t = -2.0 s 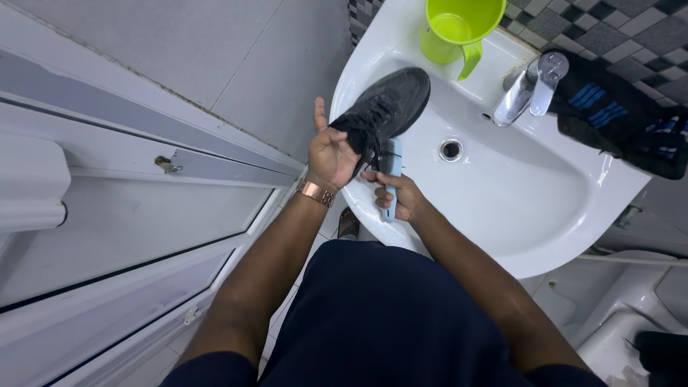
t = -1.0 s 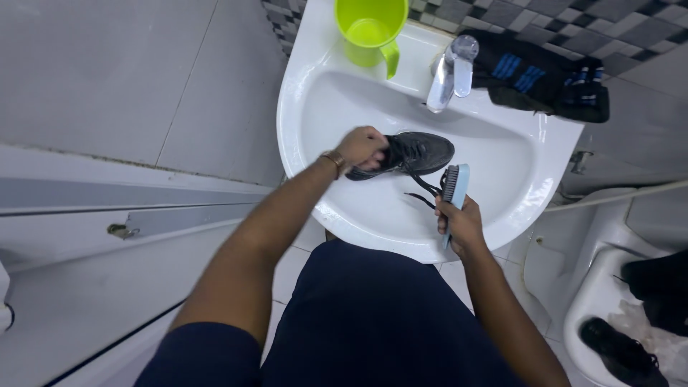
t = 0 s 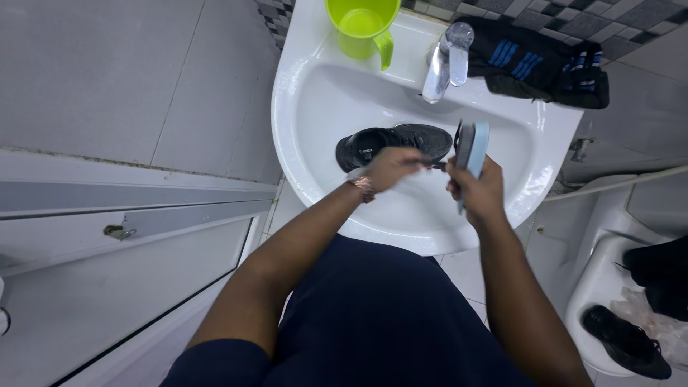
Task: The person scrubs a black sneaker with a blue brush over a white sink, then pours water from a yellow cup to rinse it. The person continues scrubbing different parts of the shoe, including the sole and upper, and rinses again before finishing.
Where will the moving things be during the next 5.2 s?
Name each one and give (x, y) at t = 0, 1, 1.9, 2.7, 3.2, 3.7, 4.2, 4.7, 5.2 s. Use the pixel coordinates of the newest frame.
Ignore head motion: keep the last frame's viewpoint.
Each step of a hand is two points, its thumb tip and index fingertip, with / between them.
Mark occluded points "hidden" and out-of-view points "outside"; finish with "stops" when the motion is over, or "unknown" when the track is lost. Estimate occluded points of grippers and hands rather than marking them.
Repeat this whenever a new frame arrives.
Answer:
blue scrub brush: (470, 159) (391, 142) (393, 140) (385, 132) (388, 121) (397, 117) (400, 120) (392, 131) (393, 134)
left hand: (427, 174)/(433, 167) (369, 128)/(390, 122) (375, 126)/(398, 119) (365, 114)/(391, 110) (374, 123)/(397, 120) (379, 123)/(404, 121) (383, 131)/(402, 129) (371, 123)/(401, 118) (375, 125)/(403, 123)
right hand: (448, 171)/(448, 162) (402, 136)/(403, 131) (395, 147)/(398, 126) (387, 134)/(390, 111) (391, 123)/(394, 112) (398, 116)/(404, 99) (404, 121)/(409, 100) (397, 134)/(401, 113) (396, 142)/(398, 123)

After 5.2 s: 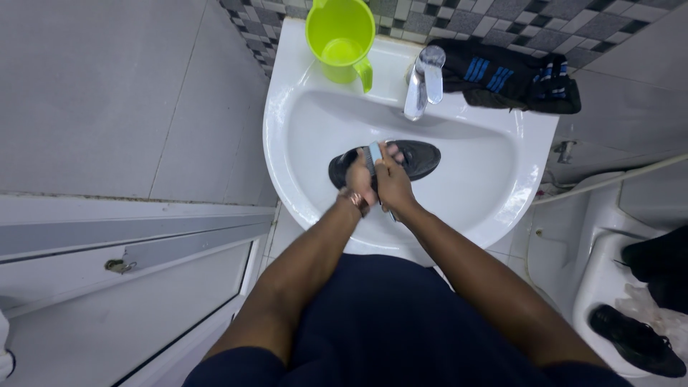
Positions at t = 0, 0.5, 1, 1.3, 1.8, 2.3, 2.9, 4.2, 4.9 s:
blue scrub brush: (375, 158) (368, 174) (367, 168) (426, 187) (431, 178) (466, 187) (444, 177) (394, 178) (394, 178)
yellow-green plastic cup: (341, 39) (341, 39) (341, 39) (341, 39) (341, 39) (341, 39) (341, 39) (373, 128) (403, 118)
chrome faucet handle: (433, 73) (433, 73) (433, 73) (433, 73) (433, 73) (433, 73) (433, 73) (433, 73) (430, 58)
left hand: (359, 150)/(385, 146) (340, 137)/(369, 132) (344, 146)/(369, 141) (346, 140)/(364, 136) (390, 146)/(389, 140) (315, 171)/(298, 165) (396, 171)/(391, 161) (350, 136)/(344, 131) (378, 116)/(377, 112)
right hand: (379, 165)/(380, 147) (373, 178)/(373, 158) (374, 171)/(373, 153) (423, 174)/(413, 182) (440, 162)/(432, 150) (477, 173)/(471, 162) (450, 194)/(449, 173) (459, 93)/(442, 103) (433, 67)/(429, 88)

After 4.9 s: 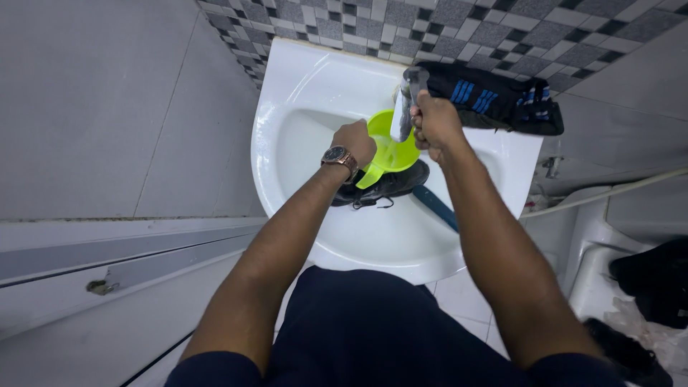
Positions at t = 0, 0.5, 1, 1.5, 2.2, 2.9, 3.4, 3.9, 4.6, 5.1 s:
black sneaker: (378, 186) (378, 186) (378, 186) (367, 188) (302, 202) (259, 212) (246, 210) (240, 207) (227, 203) (222, 207)
yellow-green plastic cup: (389, 145) (362, 177) (369, 217) (400, 220) (457, 221) (447, 137) (423, 112) (410, 94) (297, 137) (277, 139)
chrome faucet handle: (417, 86) (413, 114) stops
left hand: (364, 139)/(363, 134) (341, 188)/(339, 176) (331, 206)/(331, 198) (370, 164)/(362, 173) (308, 187)/(320, 182) (276, 187)/(310, 174) (264, 189)/(299, 170) (266, 189)/(300, 169) (269, 172)/(305, 166) (275, 173)/(299, 157)
right hand: (419, 96)/(415, 116) (383, 204)/(387, 195) (405, 225)/(408, 201) (434, 224)/(437, 201) (491, 221)/(503, 193) (481, 103)/(481, 62) (444, 75)/(448, 35) (424, 54)/(421, 12) (314, 108)/(314, 55) (314, 123)/(308, 57)

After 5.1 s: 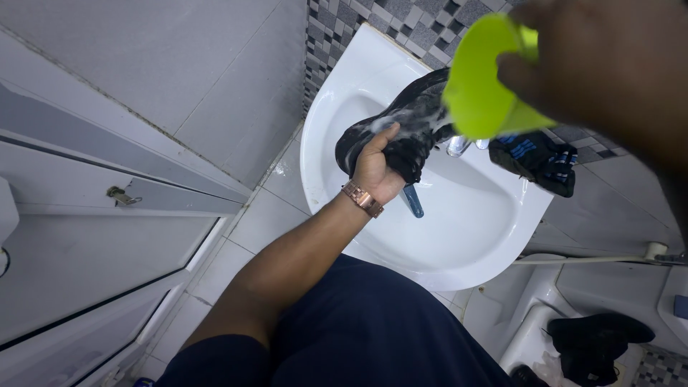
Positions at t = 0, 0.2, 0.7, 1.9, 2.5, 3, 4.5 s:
black sneaker: (398, 125) (395, 127) (395, 128) (392, 96) (374, 95) (339, 111) (393, 128)
blue scrub brush: (413, 200) (413, 200) (413, 200) (413, 200) (413, 200) (413, 200) (415, 168)
yellow-green plastic cup: (489, 80) (477, 89) (470, 65) (430, 42) (441, 73) (439, 67) (487, 63)
left hand: (394, 124)/(413, 120) (394, 126)/(411, 123) (389, 130)/(408, 129) (351, 121)/(369, 113) (345, 112)/(365, 103) (342, 116)/(366, 113) (336, 122)/(369, 118)
right hand: (509, 80)/(526, 26) (502, 77)/(516, 23) (468, 102)/(462, 44) (425, 87)/(420, 79) (420, 80)/(434, 73) (423, 88)/(433, 91) (402, 192)/(419, 173)

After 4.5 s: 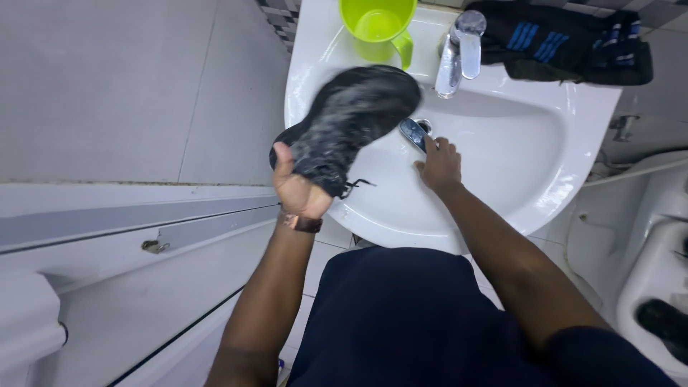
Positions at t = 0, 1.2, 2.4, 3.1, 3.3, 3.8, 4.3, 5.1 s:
black sneaker: (346, 121) (372, 128) (399, 133) (373, 96) (376, 101) (367, 107) (365, 116) (364, 143)
blue scrub brush: (417, 138) (434, 123) (394, 174) (390, 148) (454, 97) (385, 157) (433, 105) (438, 90)
left hand: (277, 143)/(317, 120) (387, 170)/(395, 149) (330, 116)/(376, 116) (308, 134)/(367, 96) (316, 140)/(367, 98) (314, 135)/(385, 118) (335, 159)/(380, 115) (374, 175)/(387, 163)
right hand: (416, 165)/(428, 137) (437, 146)/(443, 110) (387, 190)/(378, 157) (392, 161)/(399, 118) (418, 125)/(433, 76) (403, 149)/(394, 114) (417, 147)/(417, 103) (425, 131)/(433, 84)

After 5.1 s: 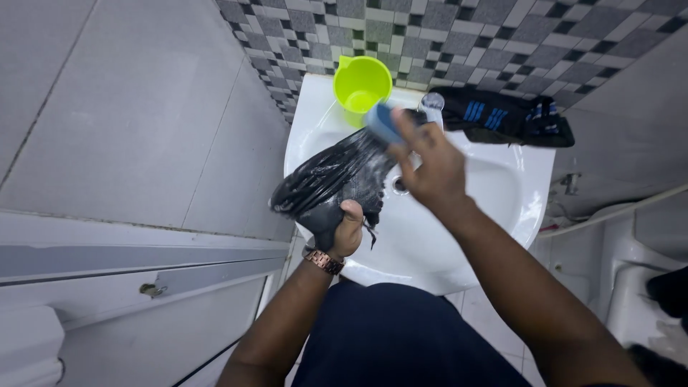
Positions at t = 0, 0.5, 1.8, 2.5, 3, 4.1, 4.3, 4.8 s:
black sneaker: (346, 172) (346, 153) (347, 148) (334, 157) (339, 152) (337, 155) (341, 156) (351, 160)
blue scrub brush: (392, 127) (366, 171) (394, 138) (386, 142) (375, 155) (377, 191) (394, 175) (389, 190)
left hand: (355, 196)/(365, 187) (338, 190)/(364, 169) (314, 181)/(349, 149) (346, 190)/(349, 164) (338, 224)/(371, 186) (375, 228)/(372, 165) (374, 235)/(374, 165) (374, 238)/(381, 177)
right hand: (391, 160)/(391, 125) (393, 171)/(390, 150) (391, 168)/(392, 133) (389, 174)/(382, 134) (380, 186)/(372, 145) (385, 204)/(375, 165) (391, 204)/(383, 166) (385, 210)/(376, 180)

